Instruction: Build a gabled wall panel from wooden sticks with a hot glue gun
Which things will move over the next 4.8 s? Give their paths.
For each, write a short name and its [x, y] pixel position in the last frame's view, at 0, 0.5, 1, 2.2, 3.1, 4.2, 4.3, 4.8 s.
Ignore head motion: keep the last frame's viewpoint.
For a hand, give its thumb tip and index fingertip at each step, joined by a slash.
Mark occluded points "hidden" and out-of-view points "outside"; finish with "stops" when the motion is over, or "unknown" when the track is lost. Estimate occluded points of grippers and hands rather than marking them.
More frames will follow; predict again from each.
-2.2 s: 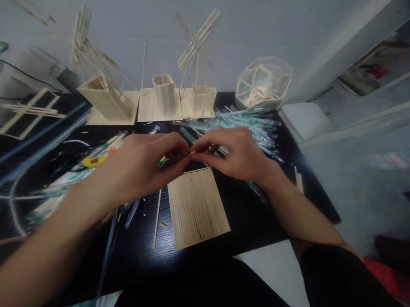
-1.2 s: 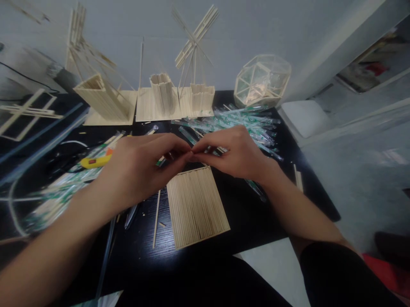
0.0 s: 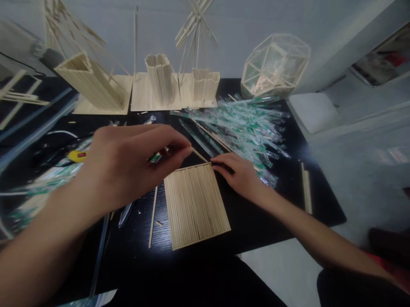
right hand: [214, 167]/[210, 163] [212, 164]/[207, 165] [217, 161]/[209, 160] [211, 172]/[212, 160] [211, 171]/[210, 159] [193, 156]/[192, 156] stops

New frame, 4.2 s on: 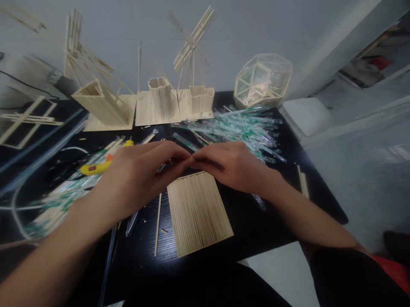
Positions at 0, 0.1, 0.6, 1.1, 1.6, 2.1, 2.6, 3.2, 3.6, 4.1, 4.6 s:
right hand: [193, 165]/[192, 164] [193, 165]/[193, 164] [193, 165]/[192, 165] [193, 166]/[191, 165] [194, 165]/[192, 164] [194, 166]/[192, 165] [194, 167]/[194, 162] [196, 164]/[199, 164] [200, 161]/[206, 166] [200, 158]/[204, 161] [196, 165]/[203, 164]

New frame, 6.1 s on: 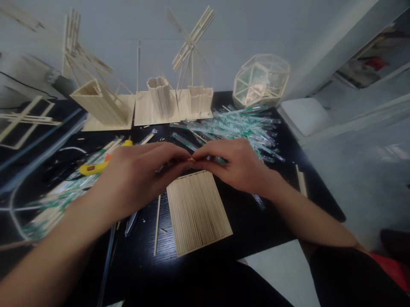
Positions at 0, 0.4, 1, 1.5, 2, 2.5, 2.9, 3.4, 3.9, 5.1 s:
left hand: [189, 166]/[188, 162] [187, 164]/[187, 161] [187, 165]/[188, 162] [189, 164]/[187, 165] [188, 163]/[188, 163] [188, 164]/[188, 164] [187, 163]/[187, 163] [188, 163]/[188, 165] [191, 167]/[189, 160] [155, 211]/[151, 218]
right hand: [193, 165]/[192, 164] [193, 164]/[192, 165] [193, 164]/[192, 166] [193, 164]/[194, 166] [193, 164]/[193, 165] [193, 164]/[193, 165] [193, 164]/[194, 166] [194, 165]/[194, 165] [192, 170]/[193, 164] [208, 172]/[213, 168]

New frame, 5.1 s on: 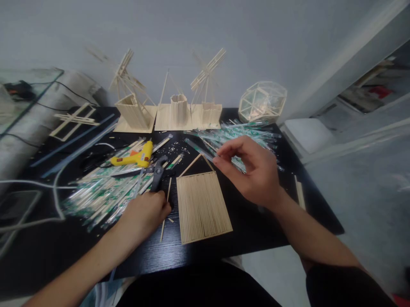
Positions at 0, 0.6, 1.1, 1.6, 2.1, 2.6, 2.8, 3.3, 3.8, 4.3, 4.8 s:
long thin wooden stick: [166, 209] [176, 210] [171, 210] [171, 209] [167, 213] [165, 203] [166, 199] [182, 182] [207, 156] [199, 166] [200, 161]
left hand: [165, 202]/[161, 209] [173, 198]/[167, 203] [171, 198]/[167, 200] [171, 193]/[166, 196] [168, 195]/[165, 200] [169, 186]/[164, 193] [169, 183]/[164, 191] [196, 162]/[194, 164] [193, 151]/[191, 142] [195, 172]/[199, 158] [196, 170]/[204, 157]
right hand: [217, 161]/[220, 158] [216, 176]/[217, 172] [182, 232]/[182, 221] [183, 229]/[178, 223] [192, 230]/[194, 233] [271, 108]/[275, 103] [262, 119]/[266, 110] [197, 151]/[191, 136] [200, 150]/[198, 139] [190, 158]/[188, 151] [191, 162]/[190, 146]

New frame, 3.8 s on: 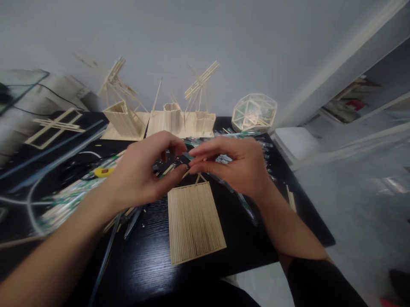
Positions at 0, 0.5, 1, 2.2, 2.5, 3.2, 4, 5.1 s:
long thin wooden stick: [199, 175] [190, 181] [191, 176] stops
left hand: [184, 166]/[183, 156] [187, 184]/[191, 170] [189, 183]/[196, 168] [188, 182]/[197, 167] [188, 182]/[195, 175] [188, 181]/[184, 184] stops
right hand: [191, 167]/[189, 156] [181, 175]/[178, 168] [181, 179]/[181, 162] [190, 174]/[185, 167] [192, 173]/[186, 169] [192, 173]/[189, 170] [189, 174]/[190, 172] [192, 173]/[189, 169]

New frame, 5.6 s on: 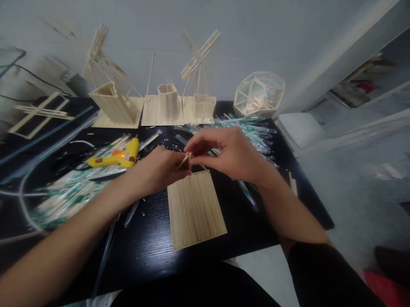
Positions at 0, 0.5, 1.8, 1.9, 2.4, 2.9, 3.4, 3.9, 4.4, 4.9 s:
long thin wooden stick: [190, 166] [189, 167] [190, 166] [189, 166] [200, 149] [221, 187] [206, 214] [207, 208] [202, 202] [200, 203]
dark gray cutting pliers: hidden hidden hidden hidden [136, 184] [136, 184] [136, 184] [150, 201] [169, 223] [176, 221]
left hand: [189, 170]/[183, 174] [187, 170]/[181, 175] [187, 171]/[184, 174] [187, 170]/[184, 174] [162, 148]/[158, 138] [140, 197]/[127, 189] [136, 192]/[118, 168] unknown
right hand: [192, 161]/[186, 156] [192, 161]/[186, 159] [191, 161]/[191, 160] [191, 162]/[191, 160] [213, 143]/[216, 136] [223, 149]/[225, 150] [206, 209]/[205, 205] [204, 204]/[216, 199] [197, 206]/[217, 210] [194, 213]/[217, 213]

